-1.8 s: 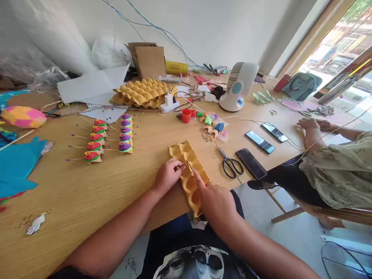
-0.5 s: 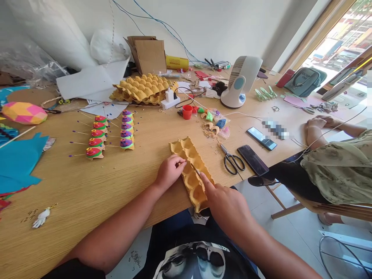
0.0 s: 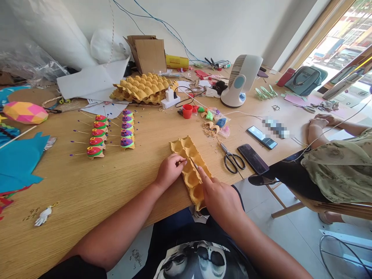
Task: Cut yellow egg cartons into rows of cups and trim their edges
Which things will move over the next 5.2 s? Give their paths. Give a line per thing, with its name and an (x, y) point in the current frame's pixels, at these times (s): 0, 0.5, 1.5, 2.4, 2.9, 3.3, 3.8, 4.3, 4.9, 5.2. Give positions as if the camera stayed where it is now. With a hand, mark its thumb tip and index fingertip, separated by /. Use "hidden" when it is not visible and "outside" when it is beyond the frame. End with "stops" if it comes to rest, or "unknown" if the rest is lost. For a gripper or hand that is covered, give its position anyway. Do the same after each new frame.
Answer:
small craft knife: (195, 165) (191, 160) (190, 157) (191, 158) (193, 163) (195, 167) (195, 165) (193, 164) (194, 164) (192, 162)
right hand: (208, 186)/(199, 168) (202, 184)/(197, 164) (199, 180)/(196, 162) (202, 182)/(196, 163) (203, 184)/(197, 165) (209, 192)/(199, 170) (204, 185)/(199, 166) (204, 185)/(198, 166) (206, 184)/(199, 166) (202, 183)/(195, 164)

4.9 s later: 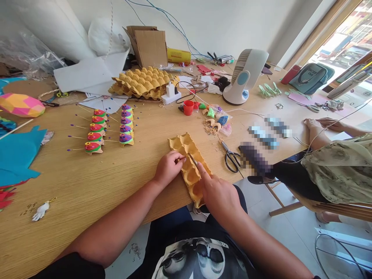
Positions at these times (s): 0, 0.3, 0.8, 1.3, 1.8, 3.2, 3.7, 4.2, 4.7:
right hand: (206, 182)/(199, 164) (202, 182)/(196, 162) (201, 181)/(195, 160) (202, 183)/(197, 162) (203, 180)/(196, 160) (211, 192)/(203, 171) (204, 183)/(200, 165) (203, 180)/(196, 159) (202, 176)/(196, 158)

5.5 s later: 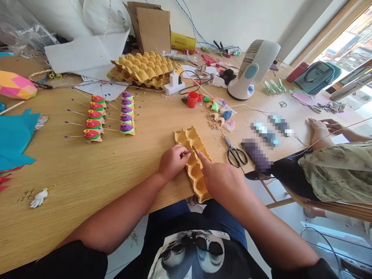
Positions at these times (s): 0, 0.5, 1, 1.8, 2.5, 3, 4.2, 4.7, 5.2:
small craft knife: (196, 152) (195, 149) (196, 150) (199, 156) (200, 157) (202, 159) (198, 154) stops
right hand: (205, 169)/(201, 152) (206, 171)/(200, 152) (208, 172)/(201, 153) (212, 180)/(202, 158) (213, 181)/(204, 159) (214, 181)/(207, 162) (210, 177)/(204, 156) (212, 177)/(206, 158) (212, 178)/(206, 159)

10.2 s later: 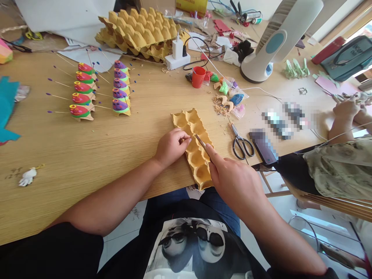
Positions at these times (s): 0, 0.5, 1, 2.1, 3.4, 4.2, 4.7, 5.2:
small craft knife: (202, 143) (201, 142) (202, 143) (201, 142) (211, 159) (209, 158) (208, 157) (207, 155)
left hand: (190, 139)/(189, 141) (190, 139)/(189, 142) (190, 139)/(189, 141) (190, 138)/(189, 141) (188, 139)/(189, 141) (189, 139)/(189, 141) (195, 153)/(194, 149) (194, 149)/(193, 152)
right hand: (216, 165)/(209, 144) (212, 166)/(207, 144) (214, 164)/(209, 144) (215, 164)/(207, 143) (224, 181)/(217, 160) (223, 180)/(216, 160) stops

